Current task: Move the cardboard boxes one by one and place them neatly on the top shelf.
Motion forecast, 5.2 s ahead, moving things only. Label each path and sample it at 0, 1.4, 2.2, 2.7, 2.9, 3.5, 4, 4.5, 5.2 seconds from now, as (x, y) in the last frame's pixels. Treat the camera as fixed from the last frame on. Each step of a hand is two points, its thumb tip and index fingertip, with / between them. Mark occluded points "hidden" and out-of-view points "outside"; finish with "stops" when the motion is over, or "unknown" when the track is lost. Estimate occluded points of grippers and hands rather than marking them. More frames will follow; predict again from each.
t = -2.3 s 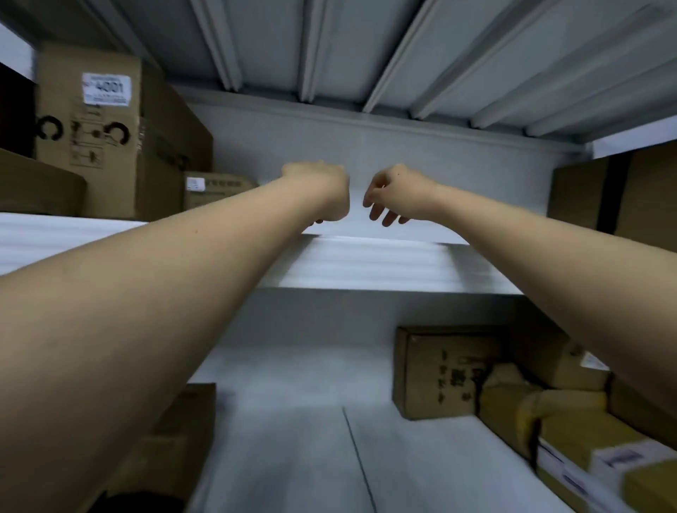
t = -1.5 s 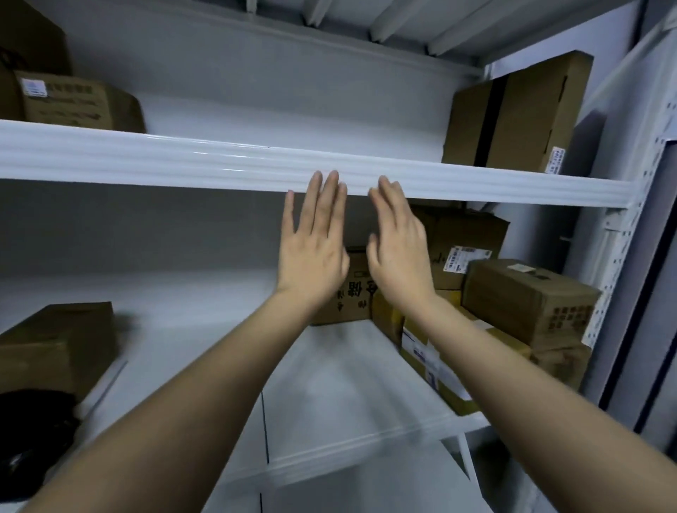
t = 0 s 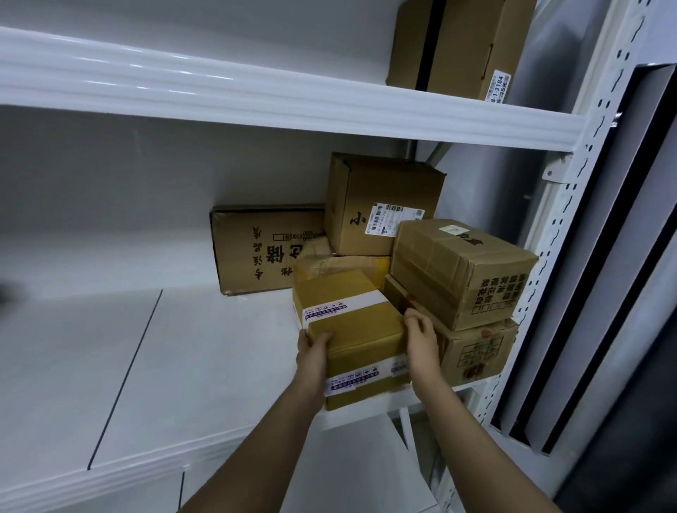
yellow-brown box with white and purple tape: (351, 336) (250, 318) (276, 315) (254, 348) (238, 338) (179, 361) hidden hidden hidden
left hand: (327, 327)/(316, 328) (206, 377)/(220, 342) (174, 332)/(209, 316) (184, 301)/(205, 311) (152, 296)/(205, 300) (97, 339)/(142, 316) outside unknown
right hand: (408, 309)/(404, 305) (320, 323)/(326, 305) (337, 300)/(304, 308) (319, 316)/(288, 326) (300, 324)/(291, 310) (254, 314)/(239, 309) unknown

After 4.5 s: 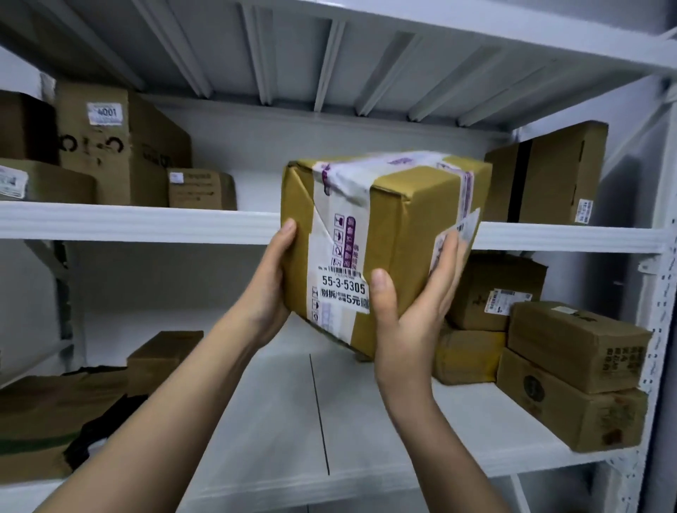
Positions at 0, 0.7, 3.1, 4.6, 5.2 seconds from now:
yellow-brown box with white and purple tape: (379, 249) (291, 140) (257, 179) stops
left hand: (301, 220)/(332, 224) (251, 122)/(260, 130) (200, 193)/(191, 195) (451, 192)/(442, 193) (537, 303)/(545, 273)
right hand: (382, 268)/(455, 227) (316, 133)/(330, 130) (261, 179)/(271, 184) (475, 192)/(470, 196) (562, 289)/(556, 279)

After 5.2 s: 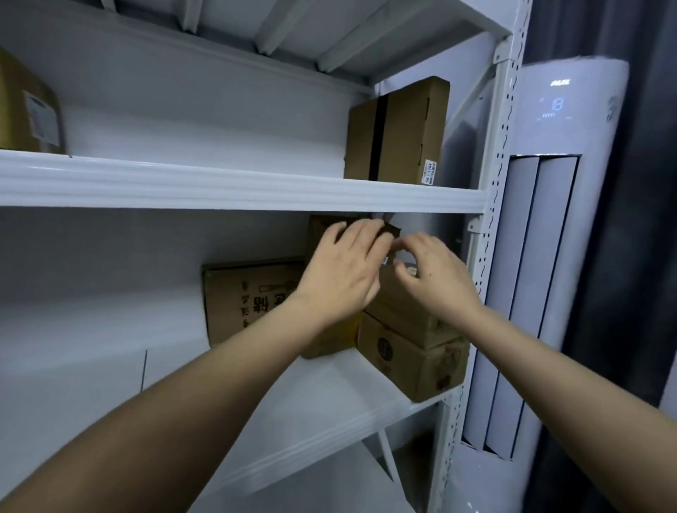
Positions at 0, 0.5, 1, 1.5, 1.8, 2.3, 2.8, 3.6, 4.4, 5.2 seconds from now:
brown box with printed checkbox list: (410, 309) (410, 309) (428, 303) (427, 303) (417, 301) (375, 319) (272, 336) (254, 336) (244, 341) (320, 231)
left hand: (370, 275)/(378, 239) (426, 309)/(423, 277) (428, 278)/(393, 286) (422, 277)/(404, 289) (400, 286)/(400, 298) (343, 324)/(359, 324) (242, 368)/(251, 353) (144, 382)/(220, 363) (208, 367)/(213, 356) (271, 203)/(264, 183)
right hand: (395, 257)/(390, 245) (447, 291)/(449, 278) (463, 283)/(473, 286) (470, 271)/(453, 280) (465, 272)/(451, 270) (411, 302)/(411, 279) (322, 313)/(303, 321) (331, 340)/(310, 315) (247, 329)/(297, 280) (374, 196)/(338, 194)

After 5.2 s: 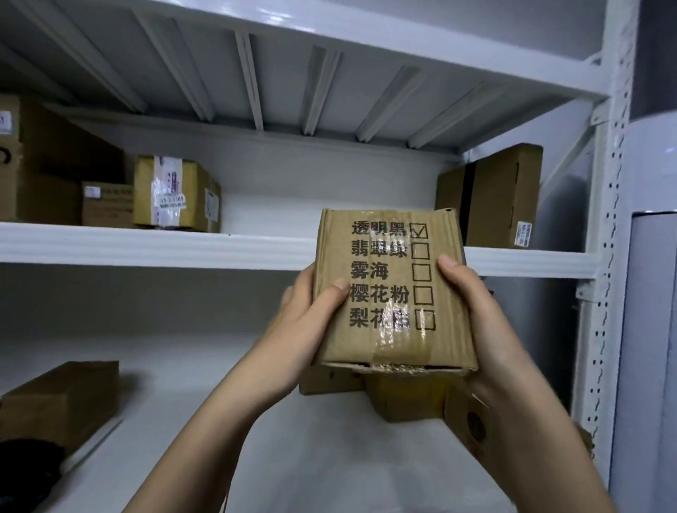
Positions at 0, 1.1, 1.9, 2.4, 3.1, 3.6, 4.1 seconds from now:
brown box with printed checkbox list: (394, 291) (334, 166) (247, 199) (246, 203) (250, 207) (248, 206) (243, 206)
left hand: (351, 271)/(349, 255) (325, 140)/(323, 132) (212, 177)/(211, 148) (172, 177)/(178, 148) (175, 193)/(179, 152) (186, 204)/(189, 164) (176, 188)/(184, 164)
right hand: (438, 264)/(411, 259) (385, 132)/(381, 130) (246, 181)/(247, 161) (237, 192)/(244, 173) (255, 200)/(266, 183) (250, 221)/(255, 211) (244, 212)/(252, 207)

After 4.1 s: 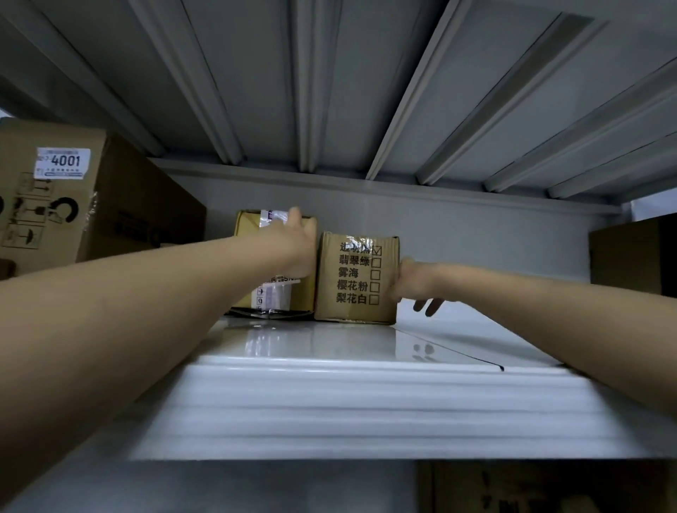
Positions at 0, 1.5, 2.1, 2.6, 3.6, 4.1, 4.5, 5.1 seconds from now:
brown box with printed checkbox list: (358, 278) (396, 275) stops
left hand: (295, 257)/(304, 224) outside outside outside outside outside outside outside
right hand: (390, 293)/(394, 284) outside outside outside outside outside outside outside

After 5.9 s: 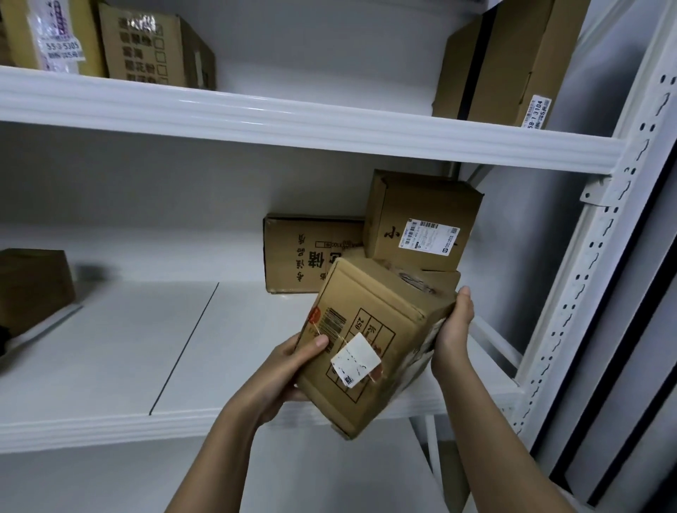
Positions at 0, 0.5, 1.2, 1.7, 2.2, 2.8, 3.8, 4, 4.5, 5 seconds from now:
brown box with red marks and white labels: (372, 341) (374, 332) (583, 227) outside outside (227, 27) (214, 58) (214, 59) (209, 58) (208, 56)
left hand: (332, 334)/(334, 330) (325, 328)/(341, 325) (419, 216)/(438, 217) outside/(356, 5) outside (202, 29)/(193, 59) (164, 72)/(164, 90) (168, 85)/(161, 94) (171, 96)/(163, 103) (174, 95)/(159, 100)
right hand: (465, 283)/(450, 288) (462, 278)/(467, 277) (637, 233)/outside outside outside (237, 59)/(275, 25) (237, 84)/(238, 84) (239, 87)/(253, 82) (242, 90)/(237, 88) (246, 94)/(243, 87)

